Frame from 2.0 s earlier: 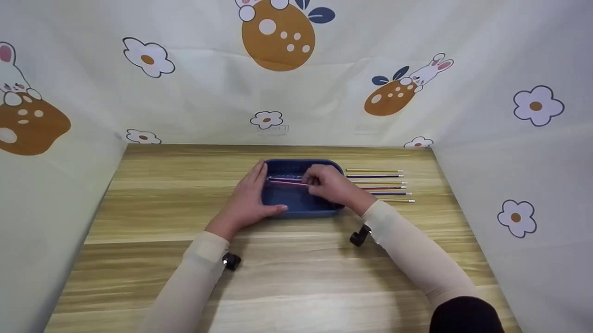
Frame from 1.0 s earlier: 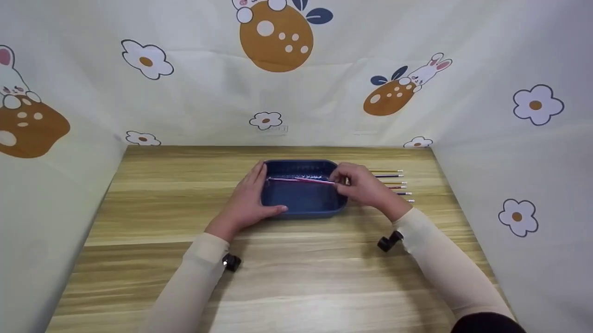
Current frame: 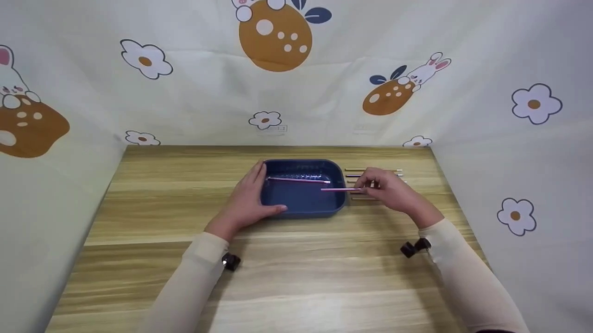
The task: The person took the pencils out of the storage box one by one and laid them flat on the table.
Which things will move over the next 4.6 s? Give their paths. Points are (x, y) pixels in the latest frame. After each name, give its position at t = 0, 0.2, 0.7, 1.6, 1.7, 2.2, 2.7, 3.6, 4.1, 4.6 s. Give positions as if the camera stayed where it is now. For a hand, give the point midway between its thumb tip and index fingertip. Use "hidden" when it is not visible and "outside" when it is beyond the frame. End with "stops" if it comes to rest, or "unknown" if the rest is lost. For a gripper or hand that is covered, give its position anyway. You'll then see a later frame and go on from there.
red pencil with white eraser: (351, 190) (355, 191) (368, 194) (381, 199) (381, 200) (383, 204) stops
right hand: (354, 192) (358, 194) (371, 196) (384, 203) (384, 204) (382, 209) (383, 209) (380, 208) (376, 204) (356, 186)

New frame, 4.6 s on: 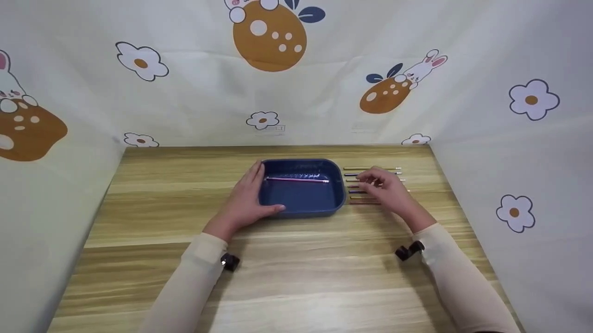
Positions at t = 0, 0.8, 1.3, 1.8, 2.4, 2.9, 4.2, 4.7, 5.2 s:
red and white striped pencil: (297, 180) (297, 180) (297, 180) (297, 180) (297, 182) (298, 183) (299, 187) (302, 184) (311, 187)
right hand: (354, 185) (307, 181) (296, 181) (295, 184) (295, 185) (295, 185) (296, 189) (302, 187) (312, 190)

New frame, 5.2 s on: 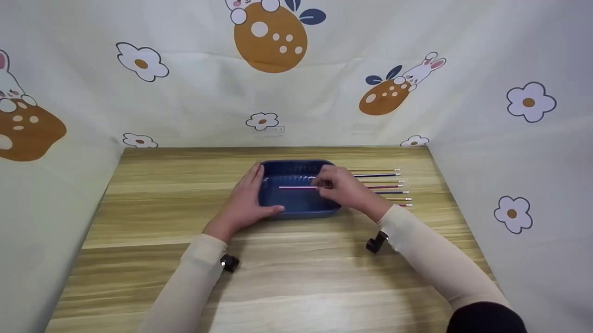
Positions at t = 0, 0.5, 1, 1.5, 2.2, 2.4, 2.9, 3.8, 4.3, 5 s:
red and white striped pencil: (310, 188) (323, 190) (342, 194) (355, 197) (368, 203) (371, 204) (378, 207) stops
right hand: (311, 191) (326, 194) (343, 198) (355, 201) (366, 205) (369, 207) (376, 210) stops

